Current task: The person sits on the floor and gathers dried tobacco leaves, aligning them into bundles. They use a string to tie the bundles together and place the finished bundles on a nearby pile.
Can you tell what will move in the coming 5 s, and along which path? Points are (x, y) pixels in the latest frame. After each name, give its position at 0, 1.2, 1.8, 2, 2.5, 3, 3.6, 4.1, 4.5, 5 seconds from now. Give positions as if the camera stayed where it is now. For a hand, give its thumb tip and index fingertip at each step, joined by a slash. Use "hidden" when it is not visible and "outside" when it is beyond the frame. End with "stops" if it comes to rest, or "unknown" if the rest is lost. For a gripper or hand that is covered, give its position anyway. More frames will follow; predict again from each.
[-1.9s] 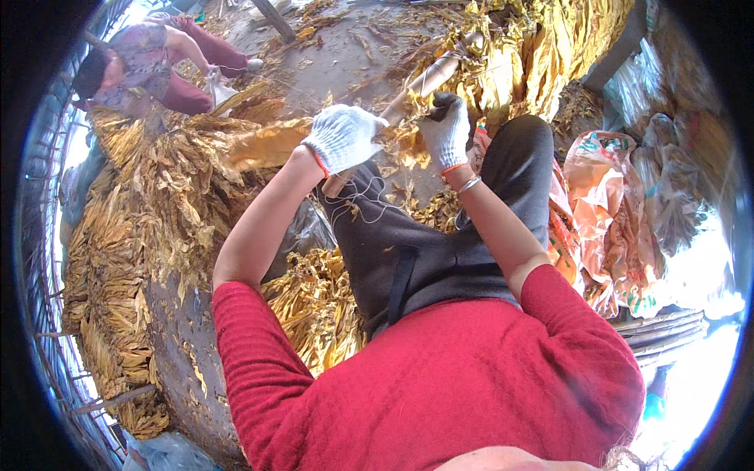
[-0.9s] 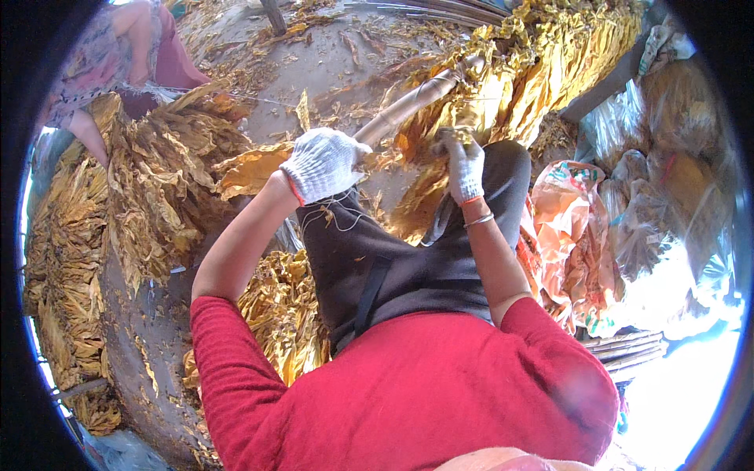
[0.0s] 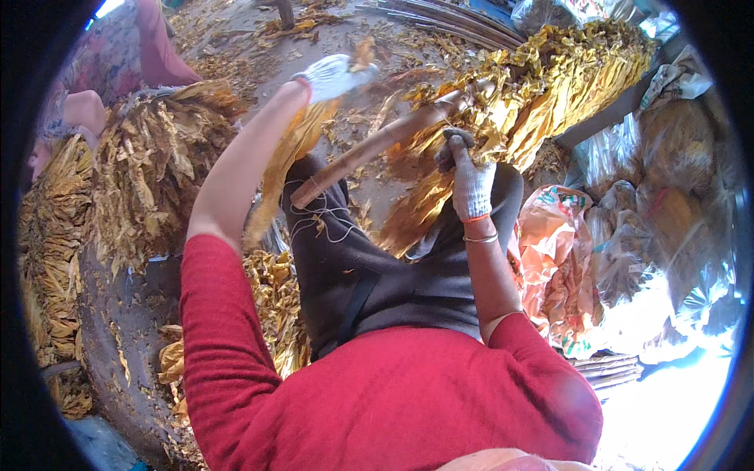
bunch of dried tobacco leaves: (295, 147) (356, 134) (316, 69) (329, 133) (310, 144) (304, 159) (296, 165) (228, 130) (231, 137) (269, 119)
bunch of dried tobacco leaves: (418, 206) (410, 201) (369, 225) (400, 257) (417, 219) (399, 189) (410, 199) (393, 199) (424, 186) (416, 192)
thin white string: (406, 94) (472, 113) (434, 118) (421, 120) (384, 127) (382, 136) (383, 150) (357, 143) (384, 127) (421, 136)
left hand: (372, 79)/(354, 83) (398, 107)/(414, 109) (419, 137)/(404, 112) (422, 123)/(389, 90) (403, 108)/(378, 84) (420, 106)/(382, 78) (402, 122)/(370, 110) (320, 159)/(300, 135) (331, 165)/(309, 155) (348, 177)/(354, 166)
right hand: (453, 137)/(445, 132) (393, 198)/(392, 174) (355, 218)/(364, 177) (392, 224)/(397, 202) (466, 150)/(469, 141) (402, 132)/(416, 118) (397, 131)/(407, 117) (395, 133)/(412, 119) (457, 149)/(471, 141) (457, 130)/(464, 123)

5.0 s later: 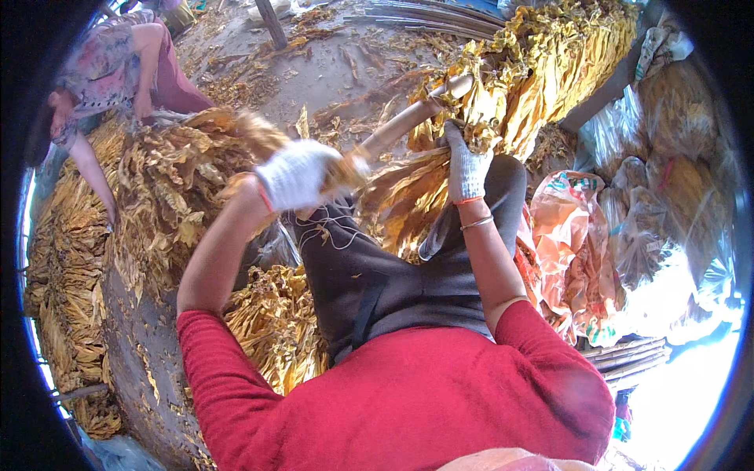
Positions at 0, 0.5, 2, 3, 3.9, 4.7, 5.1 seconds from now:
bunch of dried tobacco leaves: (259, 141) (346, 129) (366, 137) (364, 143) (322, 143) (339, 135) (306, 108)
bunch of dried tobacco leaves: (412, 191) (414, 185) (425, 174) (401, 215) (407, 238) (409, 169) (413, 176)
thin white string: (406, 135) (439, 90) hidden hidden (390, 134) (414, 103) (408, 111)
left hand: (342, 185)/(347, 173) (403, 91)/(394, 83) (415, 100)/(418, 87) (416, 109)/(414, 95) (395, 107)/(376, 97) (445, 78)/(425, 78) (395, 150)/(386, 125)
right hand: (443, 124)/(450, 116) (450, 95)/(449, 89) (438, 56)/(441, 50) (403, 179)/(395, 165) (429, 219)/(447, 191) (427, 119)/(433, 109) (419, 133)/(428, 122)

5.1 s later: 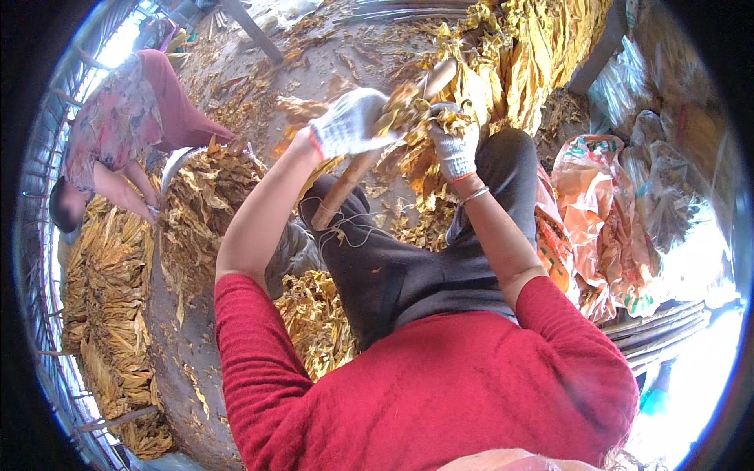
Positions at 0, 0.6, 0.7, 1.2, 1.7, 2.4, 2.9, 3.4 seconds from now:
bunch of dried tobacco leaves: (304, 118) (273, 146) (284, 141) (306, 171) (381, 118) (383, 130) (381, 135) (340, 130)
bunch of dried tobacco leaves: (424, 165) (429, 170) (431, 181) (436, 170) (431, 154) (427, 172) (419, 192) (442, 178)
thin white string: (404, 102) (397, 117) (407, 117) (411, 111) (451, 63) (442, 84) (436, 97) (420, 97)
left hand: (396, 142)/(385, 120) (357, 168)/(356, 144) (373, 170)/(378, 144) (341, 113)/(343, 104) (427, 57)/(425, 51) (426, 76)/(426, 61) (430, 89)/(413, 70) (364, 50)/(354, 46)
right hand: (423, 121)/(429, 109) (453, 110)/(458, 100) (437, 101)/(444, 93) (452, 91)/(457, 82) (465, 50)/(462, 47) (417, 105)/(424, 93) (427, 130)/(421, 118) (482, 132)/(495, 113)

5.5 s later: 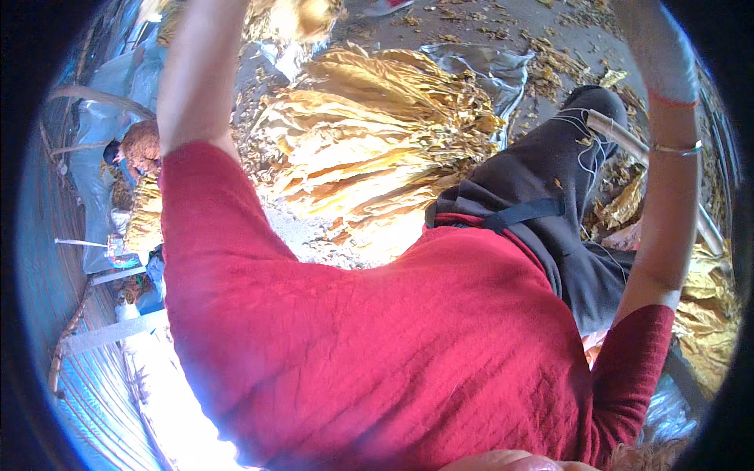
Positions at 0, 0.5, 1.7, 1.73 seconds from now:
bunch of dried tobacco leaves: (289, 21) (352, 89) (378, 75) (379, 76)
left hand: outside (424, 112)/(435, 107) (379, 117)/(367, 91) (379, 119)/(367, 93)

